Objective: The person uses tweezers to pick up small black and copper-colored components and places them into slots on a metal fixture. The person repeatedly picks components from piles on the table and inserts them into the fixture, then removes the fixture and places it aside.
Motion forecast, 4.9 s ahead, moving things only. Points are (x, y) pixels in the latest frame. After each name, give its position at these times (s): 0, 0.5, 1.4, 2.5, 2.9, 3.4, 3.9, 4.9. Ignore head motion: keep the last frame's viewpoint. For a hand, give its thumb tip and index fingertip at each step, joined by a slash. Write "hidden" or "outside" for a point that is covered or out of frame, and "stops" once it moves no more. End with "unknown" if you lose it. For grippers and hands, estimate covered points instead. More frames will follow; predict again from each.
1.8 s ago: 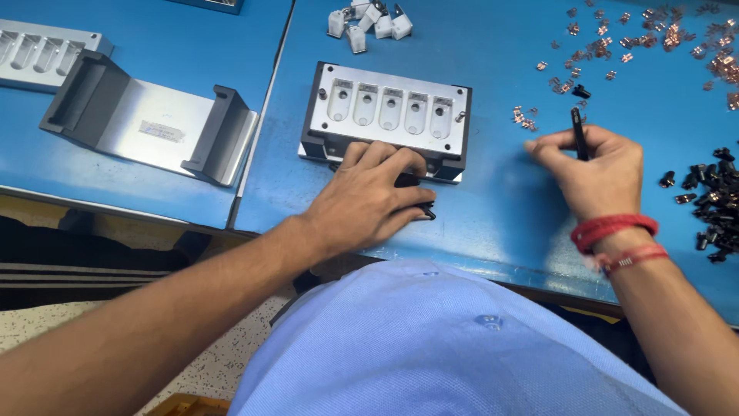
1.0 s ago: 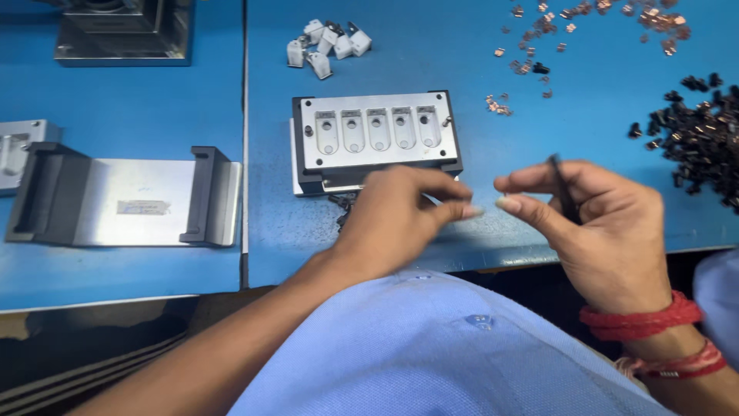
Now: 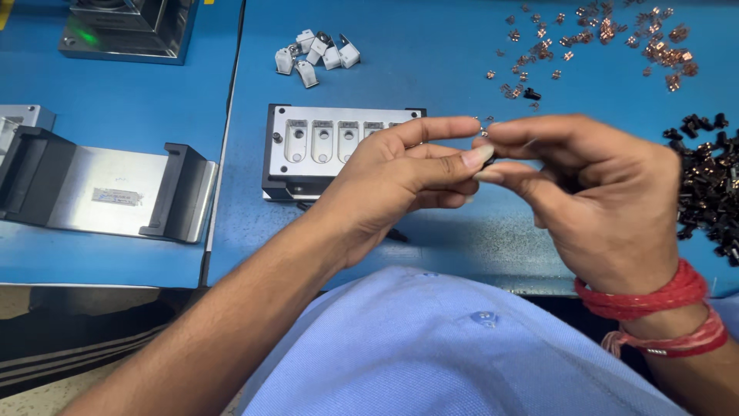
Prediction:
black tweezers: (568, 181) (502, 207) (499, 143) (469, 193) (476, 179) (510, 135) (487, 184) (511, 156)
white plastic housing: hidden (340, 57) (415, 157) (366, 194) (365, 185) (372, 176) (422, 147) hidden
small black plastic plunger: (487, 162) (448, 209) hidden hidden hidden hidden hidden (434, 157)
left hand: (473, 156)/(473, 133) (349, 82)/(363, 62) (413, 196)/(437, 130) (382, 217)/(394, 192) (376, 206)/(388, 181) (396, 192)/(395, 157) (428, 163)/(432, 116) (423, 140)/(415, 180)
right hand: (502, 162)/(506, 125) (465, 215)/(462, 199) (430, 168)/(446, 150) (435, 204)/(433, 185) (444, 177)/(452, 154) (465, 136)/(458, 123) (451, 149)/(434, 155) (436, 167)/(454, 140)

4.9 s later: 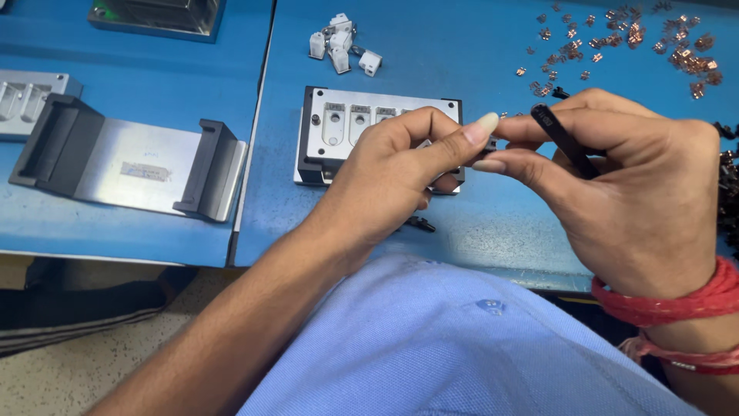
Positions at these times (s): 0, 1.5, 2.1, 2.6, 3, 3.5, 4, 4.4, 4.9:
black tweezers: (572, 148) (630, 173) (573, 144) (564, 207) (596, 122) (629, 139) (564, 139) (563, 144) (515, 165)
white plastic housing: hidden (456, 173) (327, 106) (338, 116) stops
white plastic housing: (369, 62) (369, 62) (369, 62) (369, 62) (369, 62) (369, 62) (369, 62) (399, 47) (452, 159)
small black plastic plunger: hidden hidden hidden hidden hidden (506, 142) (491, 141) (495, 138) hidden
left hand: (481, 127)/(464, 169) (463, 191)/(473, 168) (339, 123)/(328, 92) (360, 129)/(347, 86) (435, 226)/(426, 215) (487, 132)/(506, 142) (463, 126)/(460, 143) (409, 64)/(427, 39) (463, 176)/(472, 144)
right hand: (492, 156)/(513, 129) (582, 181)/(597, 166) (531, 137)/(547, 121) (555, 196)/(552, 184) (557, 128)/(573, 119) (546, 138)/(580, 123) (494, 145)/(517, 116) (500, 148)/(519, 137) (484, 176)/(488, 163)

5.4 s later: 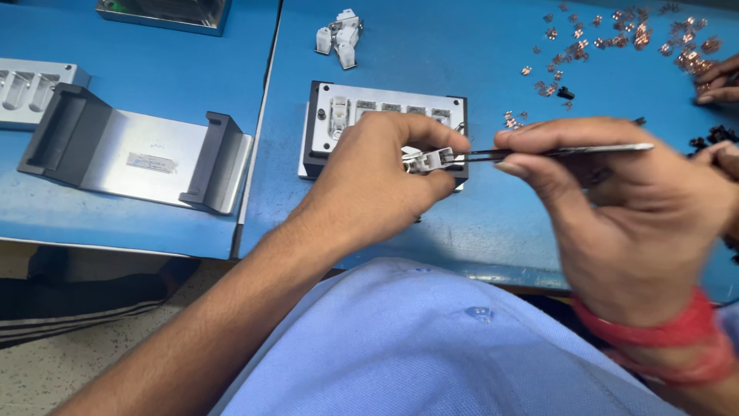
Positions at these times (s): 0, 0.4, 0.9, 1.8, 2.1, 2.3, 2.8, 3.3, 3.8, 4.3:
black tweezers: (552, 153) (542, 144) (582, 181) (566, 151) (499, 231) (463, 208) (525, 151) (561, 161) (463, 194) (486, 154)
white plastic housing: (432, 159) (359, 118) (367, 117) (350, 111) stops
white plastic housing: (346, 54) (346, 54) (346, 54) (346, 54) (346, 54) (346, 54) (346, 54) (384, 48) (415, 144) (400, 159)
small black plastic plunger: hidden hidden hidden hidden hidden (358, 203) (457, 135) (485, 158) hidden hidden
left hand: (438, 186)/(450, 156) (369, 136)/(362, 100) (365, 110)/(351, 99) (358, 249)/(340, 210) (345, 225)/(346, 200) (346, 202)/(353, 184) (424, 117)/(433, 113) (388, 67)/(377, 45) (431, 159)/(442, 130) (414, 174)/(424, 141)
right hand: (511, 155)/(523, 134) (505, 141)/(520, 123) (572, 171)/(576, 158) (519, 157)/(536, 153) (465, 233)/(467, 222) (422, 216)/(423, 197) (452, 139)/(471, 102) (497, 167)/(505, 153) (454, 181)/(454, 171) (457, 155)/(462, 132)

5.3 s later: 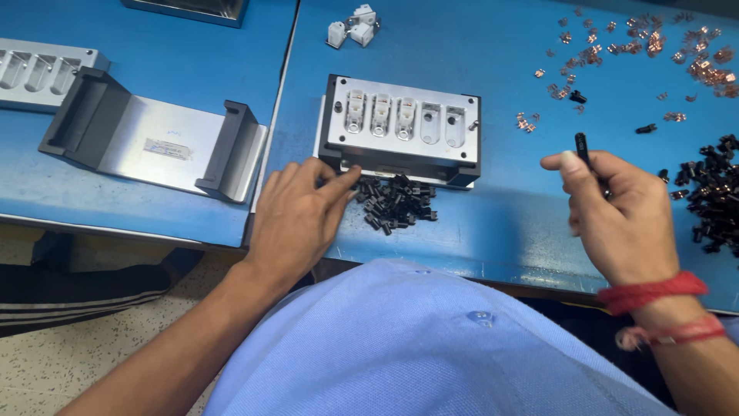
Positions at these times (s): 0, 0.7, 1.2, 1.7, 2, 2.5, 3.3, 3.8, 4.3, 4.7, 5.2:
black tweezers: (589, 165) (536, 155) (542, 168) (533, 169) (516, 140) (524, 182) (559, 172) (636, 154) (618, 168) (556, 124) (538, 165)
white plastic housing: (336, 34) (336, 34) (336, 34) (344, 31) (436, 128) (476, 180) (447, 166) (443, 111) (445, 118) stops
small black plastic plunger: hidden (423, 165) (445, 169) (467, 172) (456, 140) hidden hidden hidden hidden hidden hidden
left hand: (353, 199)/(357, 174) (405, 161)/(423, 172) (451, 152)/(450, 164) (354, 46)/(341, 27) (457, 140)/(441, 104) (484, 198)/(489, 167) (445, 190)/(457, 165) (451, 131)/(441, 92) (430, 200)/(420, 182) (446, 187)/(424, 182) (452, 140)/(464, 142)
right hand: (565, 159)/(555, 164) (496, 166)/(502, 143) (487, 177)/(484, 157) (482, 179)/(485, 164) (470, 151)/(471, 142) (507, 185)/(502, 184) (516, 167)/(524, 138) (601, 145)/(617, 127) (593, 164)/(577, 172) (520, 132)/(542, 133) (500, 178)/(501, 154)

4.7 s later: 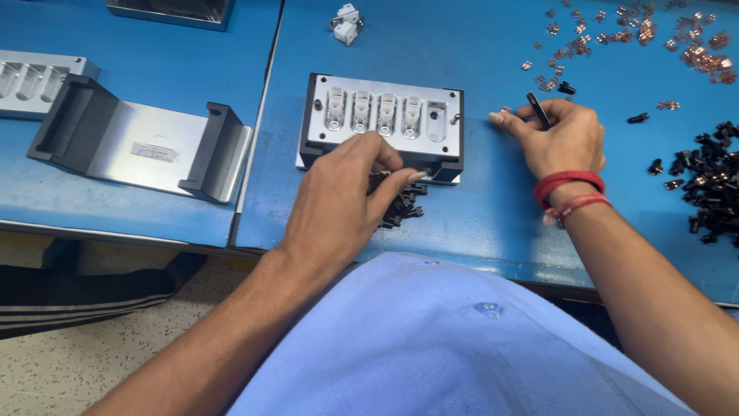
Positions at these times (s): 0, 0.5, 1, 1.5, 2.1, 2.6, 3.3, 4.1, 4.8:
black tweezers: (539, 113) (504, 153) (513, 151) (541, 166) (519, 165) (570, 126) (613, 150) (495, 116) (464, 106)
five-slot metal fixture plate: (386, 116) (386, 116) (386, 116) (386, 116) (386, 116) (386, 116) (386, 116) (386, 116) (365, 104)
white plastic housing: (336, 107) (336, 107) (336, 107) (336, 107) (336, 107) (336, 107) (336, 107) (336, 107) (306, 82)
white plastic housing: (360, 110) (360, 110) (360, 110) (360, 110) (360, 110) (360, 110) (360, 110) (360, 110) (337, 92)
white plastic housing: (386, 112) (386, 112) (386, 112) (386, 112) (386, 112) (386, 112) (386, 112) (386, 112) (367, 99)
white plastic housing: (411, 116) (411, 116) (411, 116) (411, 116) (411, 116) (411, 116) (411, 116) (411, 116) (396, 110)
white plastic housing: (345, 32) (345, 32) (345, 32) (371, 39) (398, 46) (435, 59) (439, 153) (452, 123) (426, 111)
small black plastic plunger: hidden (426, 147) (455, 157) (483, 167) (466, 166) (503, 123) hidden hidden hidden
left hand: (416, 177)/(396, 173) (414, 128)/(432, 131) (449, 146)/(457, 119) (382, 37)/(353, 5) (385, 53)/(382, 23) (440, 84)/(444, 37) (445, 175)/(456, 150) (410, 158)/(424, 153) (359, 120)/(364, 117)
right hand: (502, 121)/(526, 123) (466, 166)/(468, 143) (468, 159)/(474, 137) (492, 179)/(493, 170) (482, 179)/(479, 170) (513, 139)/(517, 128) (547, 168)/(552, 149) (442, 142)/(467, 113) (412, 130)/(434, 90)

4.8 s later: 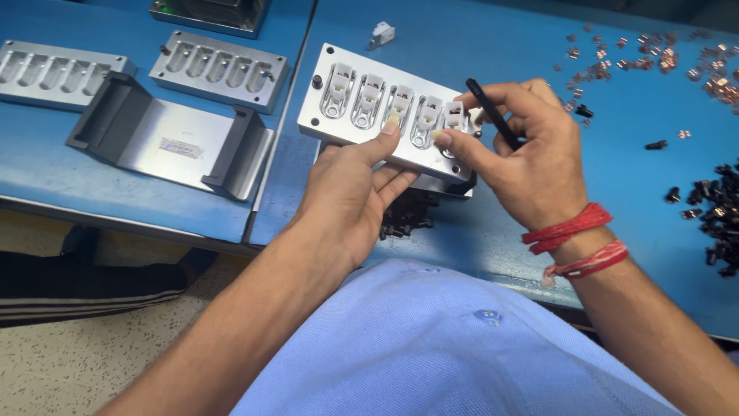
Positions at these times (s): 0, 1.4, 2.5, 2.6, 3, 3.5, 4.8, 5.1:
black tweezers: (494, 117) (517, 173) (509, 228) (498, 223) (540, 212) (550, 123) (490, 162) (508, 180)
five-slot metal fixture plate: (395, 112) (127, 107) stops
five-slot metal fixture plate: (219, 69) (219, 69) (251, 70) (230, 32) (391, 117) (399, 105) stops
white plastic housing: (338, 89) (75, 91) stops
white plastic housing: (368, 99) (102, 98) stops
white plastic housing: (398, 107) (129, 104) stops
white plastic housing: (427, 119) (156, 110) stops
white plastic housing: (455, 120) (183, 120) (183, 120) (183, 120) (183, 120) (183, 120) (183, 120) hidden
white plastic housing: (382, 32) (382, 32) (382, 32) (382, 32) (382, 32) (382, 32) (382, 32) (366, 15)
small black plastic plunger: hidden hidden hidden hidden hidden hidden (442, 181) (458, 187)
left hand: (389, 128)/(391, 124) (141, 120)/(113, 96) (271, 121)/(288, 54) (279, 79)/(289, 13) (423, 138)/(446, 115) (399, 200)/(402, 156) (425, 138)/(424, 94) (387, 19)/outside
right hand: (441, 138)/(464, 101) (484, 175)/(492, 151) (480, 220)/(487, 205) (474, 222)/(481, 203) (512, 212)/(517, 193) (513, 124)/(537, 101) (451, 179)/(448, 163) (473, 199)/(472, 185)

